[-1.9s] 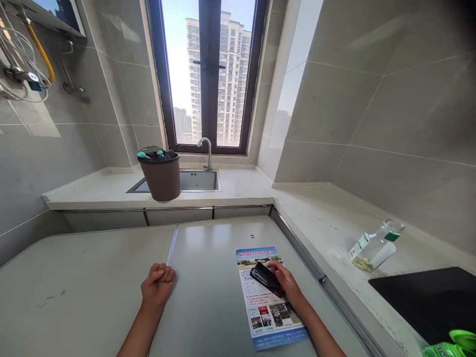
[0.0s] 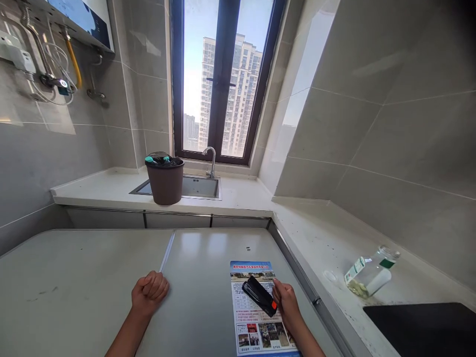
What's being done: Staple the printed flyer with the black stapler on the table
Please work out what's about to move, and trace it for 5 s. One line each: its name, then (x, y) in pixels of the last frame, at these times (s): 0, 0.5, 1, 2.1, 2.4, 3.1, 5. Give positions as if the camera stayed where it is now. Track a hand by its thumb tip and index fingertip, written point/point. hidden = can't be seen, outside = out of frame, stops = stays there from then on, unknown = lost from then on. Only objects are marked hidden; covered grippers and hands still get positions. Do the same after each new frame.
black stapler with orange button: (260, 296) (260, 296) (260, 296) (199, 307) (193, 307) stops
printed flyer: (260, 308) (260, 308) (258, 309) (194, 326) (190, 326) (187, 329) (188, 321)
left hand: (153, 276)/(144, 294) (154, 270)/(148, 292) (157, 271)/(150, 289) (154, 281)/(147, 296) (152, 279)/(146, 296) (156, 270)/(149, 290) (153, 298)/(140, 294)
right hand: (273, 277)/(283, 295) (256, 258)/(254, 256) (246, 262)/(244, 249) (196, 268)/(197, 252) (188, 269)/(187, 254) (187, 271)/(192, 247) (259, 271)/(272, 278)

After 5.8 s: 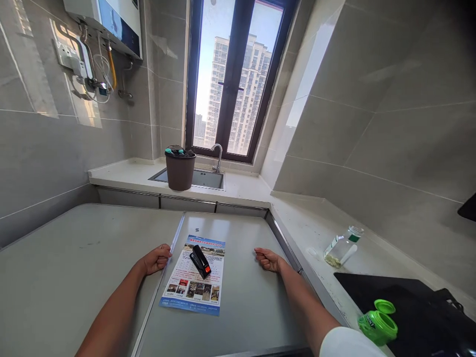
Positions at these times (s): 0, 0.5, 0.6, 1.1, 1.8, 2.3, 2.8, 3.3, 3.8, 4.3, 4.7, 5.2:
black stapler with orange button: (200, 262) (200, 262) (200, 262) (200, 262) (200, 259) (224, 257) (231, 237) (233, 234) (231, 239) stops
printed flyer: (196, 272) (196, 272) (196, 272) (196, 272) (200, 272) (225, 269) (225, 267) (229, 265) (232, 255) stops
left hand: (171, 255)/(160, 252) (174, 254)/(160, 253) (175, 254)/(161, 253) (180, 254)/(169, 256) (181, 253)/(169, 256) (183, 251)/(169, 255) (202, 238)/(196, 248) (220, 242)/(217, 241) stops
right hand: (253, 249)/(264, 253) (256, 257)/(265, 254) (256, 255)/(265, 254) (256, 255)/(265, 257) (200, 268)/(200, 259) (226, 265)/(223, 257) (232, 241)/(232, 233) (234, 237)/(234, 229) (231, 239)/(230, 233) (231, 240)/(229, 234) (245, 229)/(239, 234) (244, 233)/(242, 240)

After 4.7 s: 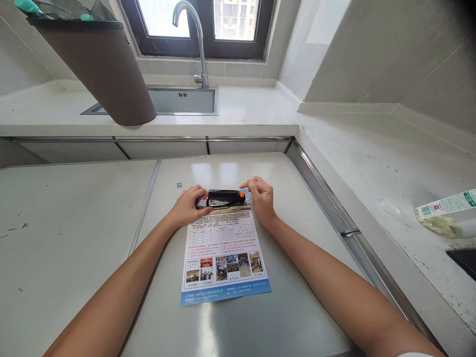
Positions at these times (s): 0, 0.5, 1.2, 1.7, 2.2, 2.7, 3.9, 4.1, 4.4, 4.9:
left hand: (212, 207)/(207, 202) (211, 204)/(209, 201) (212, 207)/(208, 203) (212, 208)/(208, 202) (211, 207)/(208, 203) (212, 208)/(208, 202) (182, 176)/(196, 175) (187, 179)/(198, 177) (196, 184)/(206, 185) (193, 181)/(208, 186)
right hand: (249, 180)/(240, 189) (248, 186)/(245, 198) (246, 189)/(257, 197) (246, 189)/(258, 197) (246, 190)/(258, 197) (246, 191)/(256, 197) (227, 203)/(225, 196) (229, 200)/(227, 193) (235, 199)/(224, 193) (226, 212)/(215, 208)

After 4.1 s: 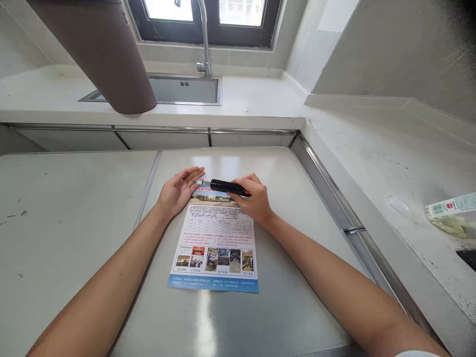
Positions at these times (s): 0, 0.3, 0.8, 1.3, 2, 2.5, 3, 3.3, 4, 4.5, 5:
black stapler with orange button: (228, 187) (225, 186) (222, 192) (221, 193) (241, 176) (232, 189) (233, 187) stops
left hand: (188, 170)/(199, 168) (196, 176)/(207, 177) (194, 172)/(209, 178) (198, 178)/(209, 179) (192, 186)/(192, 171) (192, 178)/(191, 171) (194, 170)/(195, 174) (192, 169)/(194, 174) (200, 178)/(206, 178) (206, 191)/(215, 186) (209, 192)/(216, 183)
right hand: (230, 192)/(228, 186) (236, 191)/(225, 186) (226, 204)/(216, 200) (227, 205)/(215, 203) (241, 183)/(243, 174) (233, 193)/(231, 184) (234, 191)/(228, 181) (234, 191)/(228, 180) (236, 191)/(229, 180) (237, 191)/(231, 175) (225, 205)/(215, 199)

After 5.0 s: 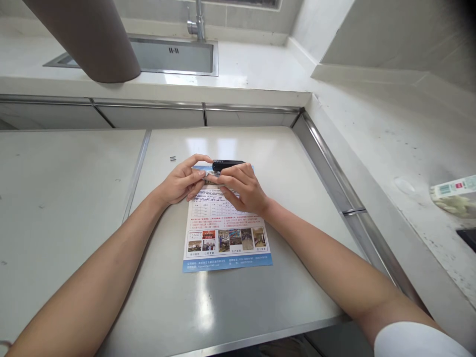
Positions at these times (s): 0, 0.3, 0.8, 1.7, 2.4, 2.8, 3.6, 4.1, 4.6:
small strip of staples: (173, 158) (173, 158) (173, 158) (173, 158) hidden hidden hidden (185, 161) hidden
thin strip of staples: hidden hidden hidden (222, 175) (242, 153) (269, 145) (273, 145) (270, 149) (270, 149)
left hand: (205, 173)/(212, 164) (209, 180)/(219, 168) (212, 188)/(225, 173) (203, 182)/(216, 163) (171, 148)/(174, 155) (177, 162)/(180, 157) (177, 162)/(181, 160) (189, 161)/(191, 159) (199, 163)/(199, 158)
right hand: (222, 188)/(212, 181) (219, 190)/(208, 182) (218, 190)/(210, 188) (226, 181)/(218, 180) (248, 157)/(242, 154) (273, 148)/(269, 147) (275, 148)/(271, 146) (275, 150)/(272, 142) (229, 180)/(223, 162)

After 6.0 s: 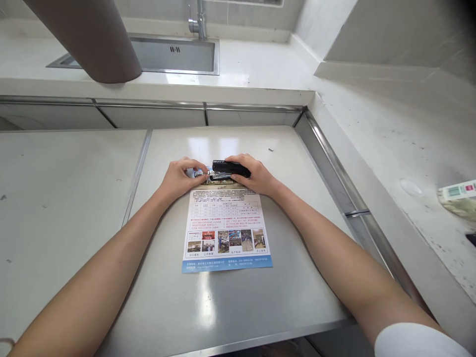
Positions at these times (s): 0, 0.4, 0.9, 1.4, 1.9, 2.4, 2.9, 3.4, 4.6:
black stapler with orange button: (230, 171) (229, 170) (229, 169) (230, 168) (238, 163) (241, 165) (237, 175) (233, 177) (228, 177)
left hand: (207, 177)/(208, 173) (209, 176)/(211, 173) (207, 174)/(205, 172) (205, 172)/(201, 171) (208, 172)/(208, 163) (209, 176)/(208, 168) (215, 185)/(216, 174) (216, 188)/(216, 172) (217, 185)/(211, 174)
right hand: (233, 175)/(224, 162) (234, 173)/(225, 161) (234, 173)/(227, 159) (235, 172)/(229, 160) (243, 165)/(239, 155) (246, 165)/(241, 156) (242, 173)/(235, 164) (237, 175)/(231, 166) (231, 178)/(225, 167)

